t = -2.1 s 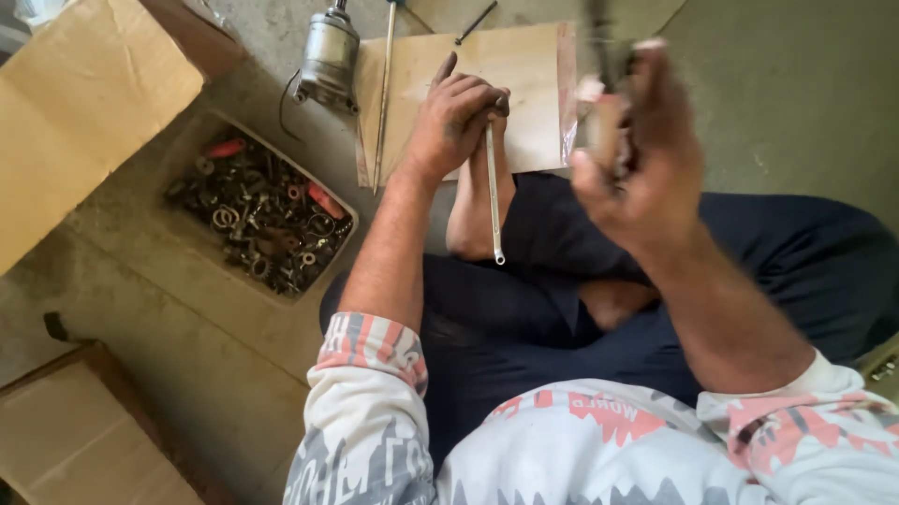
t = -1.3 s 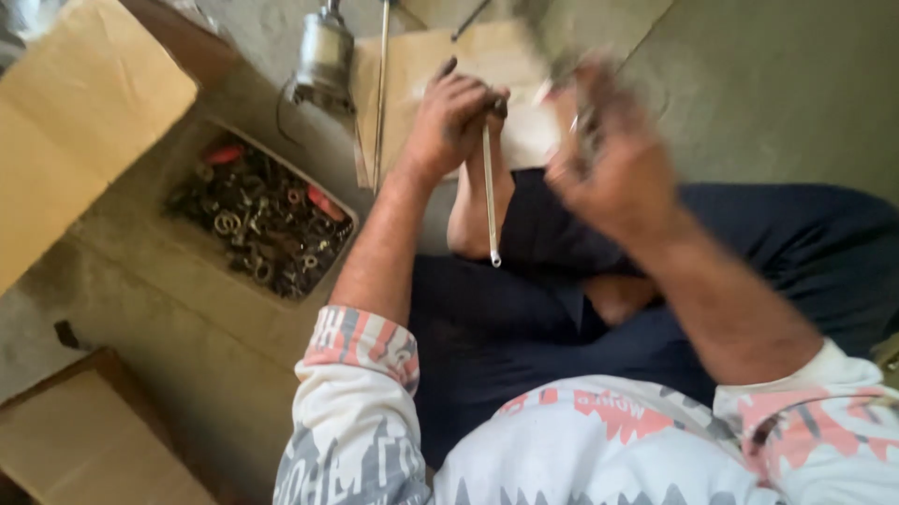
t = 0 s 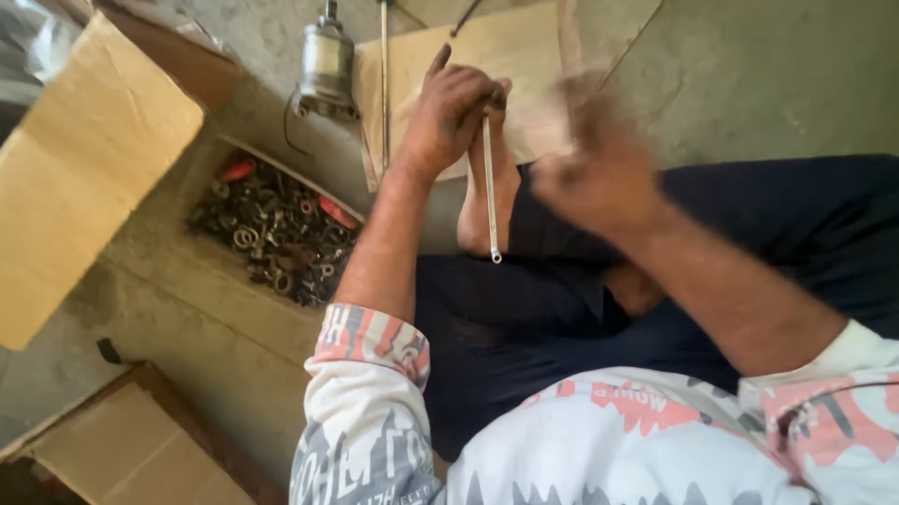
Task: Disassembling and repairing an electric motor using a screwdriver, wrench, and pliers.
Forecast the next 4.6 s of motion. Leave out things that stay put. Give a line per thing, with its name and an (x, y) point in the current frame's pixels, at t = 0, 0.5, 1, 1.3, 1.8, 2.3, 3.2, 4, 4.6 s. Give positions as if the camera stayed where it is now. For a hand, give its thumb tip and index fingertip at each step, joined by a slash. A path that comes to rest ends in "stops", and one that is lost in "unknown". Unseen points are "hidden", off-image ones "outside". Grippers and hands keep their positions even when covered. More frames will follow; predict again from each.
pliers with pink handles: (555, 105) (643, 49) (610, 83) (612, 80) (612, 57) (520, 58) (515, 72) (502, 80) (582, 9)
silver ring wrench: (490, 187) (485, 186) (482, 178) (483, 171) (481, 161) (474, 167) (465, 178) stops
dark grey electric motor: (485, 101) (481, 101) (475, 90) (478, 84) (475, 75) (472, 76) (464, 87) (462, 87) (466, 94)
short dark metal punch: (440, 60) (435, 60) (432, 47) (432, 42) (427, 31) (428, 31) (422, 43) stops
left hand: (480, 108)/(489, 106) (485, 108)/(490, 99) (480, 85)/(484, 83) (484, 81)/(486, 74) (484, 71)/(484, 65) (478, 75)/(477, 68) (469, 75)/(470, 62) (471, 83)/(470, 75) (471, 93)/(472, 85)
right hand: (532, 173)/(554, 84) (607, 121)/(668, 19) (598, 129)/(609, 83) (599, 130)/(608, 85) (595, 118)/(608, 60) (536, 139)/(549, 42) (546, 146)/(550, 49) (529, 158)/(539, 66) (560, 104)/(594, 2)

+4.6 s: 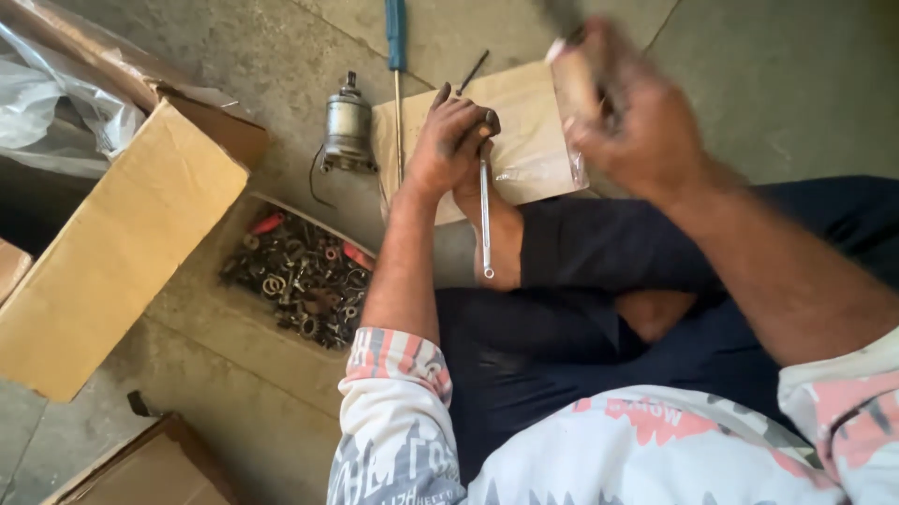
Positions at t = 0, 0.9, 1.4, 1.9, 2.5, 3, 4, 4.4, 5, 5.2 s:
pliers with pink handles: (579, 53) (603, 32) (593, 53) (511, 104) (573, 77) (585, 100) stops
silver ring wrench: (485, 213) (487, 211) (487, 203) (481, 202) (482, 202) (483, 204) (479, 203) (503, 186) (504, 185) (512, 176)
dark grey electric motor: (480, 133) (483, 130) (483, 122) (475, 114) (481, 119) (480, 119) (465, 122) stops
short dark metal punch: (441, 97) (443, 91) (440, 84) (440, 83) (438, 81) (441, 85) (425, 74) (415, 91) stops
left hand: (485, 132)/(485, 125) (488, 128)/(490, 124) (487, 119)/(489, 116) (483, 120)/(486, 112) (485, 118)/(487, 112) (488, 119)/(491, 114) (446, 80)/(449, 79) (436, 91)/(432, 94) stops
right hand: (568, 134)/(588, 46) (565, 127)/(608, 5) (554, 134)/(573, 69) (534, 171)/(541, 94) (581, 148)/(598, 67) (471, 194)/(505, 140) (467, 203)/(471, 144) (492, 185)/(476, 137) (480, 182)/(463, 140) (492, 181)/(477, 139)

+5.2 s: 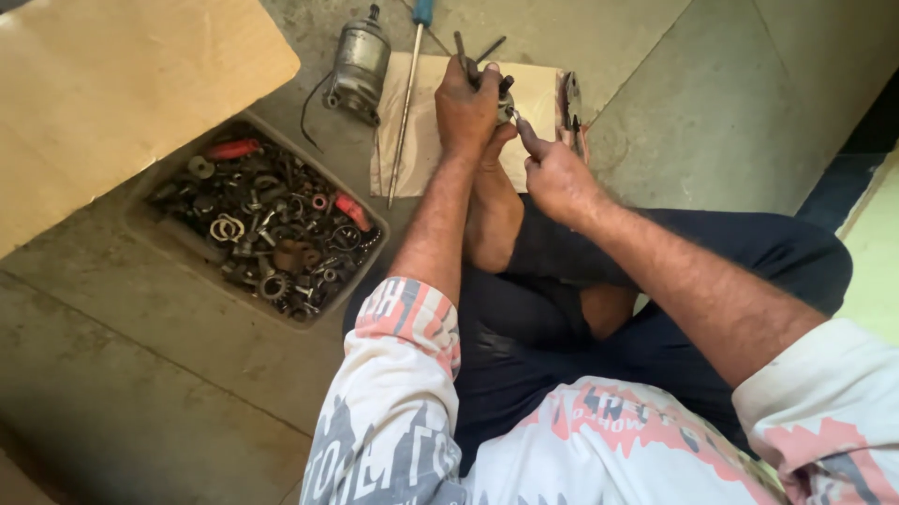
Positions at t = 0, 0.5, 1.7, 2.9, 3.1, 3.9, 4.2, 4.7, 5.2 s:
silver ring wrench: (548, 166) (546, 166) (545, 165) (532, 178) (524, 182) (524, 180) (528, 178) (542, 171) (550, 169)
short dark metal punch: (462, 53) (465, 58) (467, 55) (467, 54) (463, 60) (454, 73) stops
left hand: (491, 66)/(480, 74) (489, 68)/(484, 81) (486, 72)/(481, 84) (486, 68)/(478, 83) (484, 72)/(483, 82) stops
right hand: (529, 165)/(518, 123) (528, 167)/(517, 121) (529, 165)/(519, 119) (523, 147)/(519, 164) (517, 152)/(513, 171) (512, 156)/(509, 175) (515, 154)/(514, 174) (521, 151)/(525, 172) (532, 148)/(539, 169)

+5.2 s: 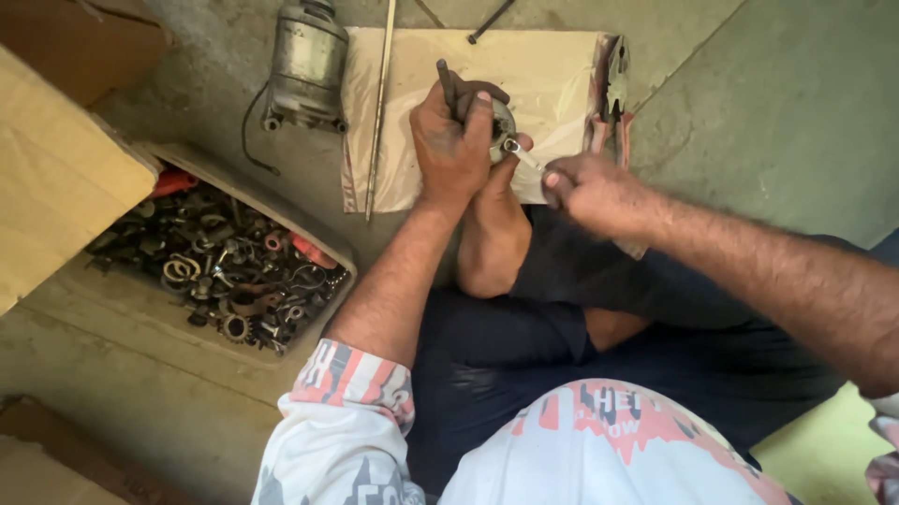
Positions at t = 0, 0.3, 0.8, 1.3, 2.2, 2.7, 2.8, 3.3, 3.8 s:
silver ring wrench: (573, 199) (621, 162) (695, 76) (696, 80) (674, 90) hidden hidden hidden (644, 119)
dark grey electric motor: (497, 129) (491, 124) (476, 118) (456, 116) (466, 94) (464, 105) (462, 106) (465, 105) (462, 91)
short dark metal punch: (447, 84) (440, 77) (445, 46) (429, 91) (445, 86) (453, 84) (443, 81) (444, 75) hidden
left hand: (480, 92)/(491, 93) (484, 84)/(491, 85) (491, 73)/(479, 96) (485, 86)/(472, 103) (545, 100)/(537, 87) (486, 84)/(467, 90) (484, 90)/(458, 99) (489, 85)/(461, 95) (490, 53)/(468, 31)
right hand: (552, 171)/(561, 195) (592, 165)/(594, 180) (682, 83)/(684, 75) (682, 80)/(685, 69) (670, 90)/(669, 74) (678, 97)/(680, 88) (679, 97)/(679, 93) (669, 104)/(680, 96) (646, 109)/(653, 88)

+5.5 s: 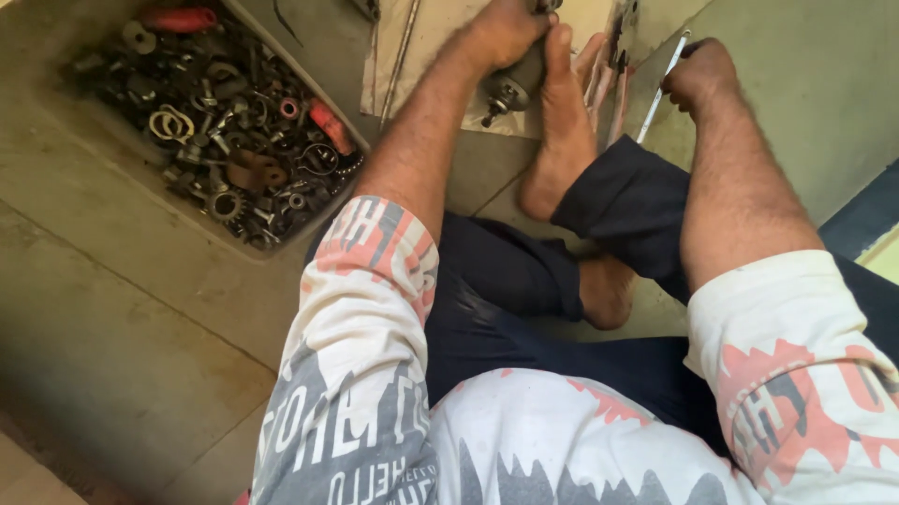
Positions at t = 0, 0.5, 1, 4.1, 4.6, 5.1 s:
silver ring wrench: (663, 88) (659, 81) (647, 83) (595, 105) stops
dark grey electric motor: (517, 73) (515, 74) (507, 94) stops
long blue-handled screwdriver: (402, 49) (402, 49) hidden (658, 176) (660, 171) (649, 185)
right hand: (665, 81)/(679, 61) (664, 75)/(673, 63) (645, 83)/(673, 59) unknown

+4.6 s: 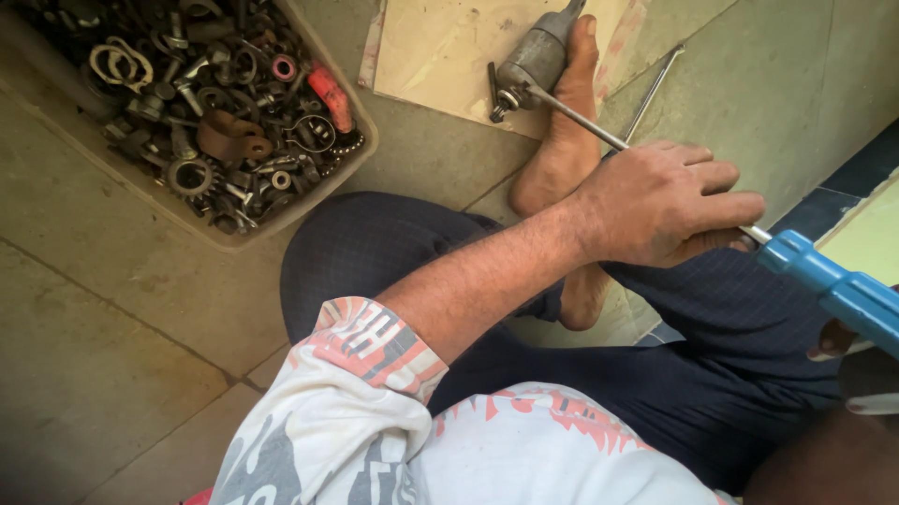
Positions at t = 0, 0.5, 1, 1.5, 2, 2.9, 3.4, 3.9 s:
pliers with pink handles: hidden hidden (815, 222) (863, 244) (869, 395) (881, 406) (878, 412) (874, 418)
long blue-handled screwdriver: (716, 208) (686, 212) (686, 207) (673, 209) (698, 236) (701, 234) (705, 234) (710, 237)
left hand: (745, 249)/(741, 214) (739, 257)/(756, 233) (726, 258)/(705, 245) (718, 257)/(703, 252) (717, 272)/(739, 258) (725, 273)/(746, 255) (731, 276)/(754, 254) (734, 280)/(739, 252)

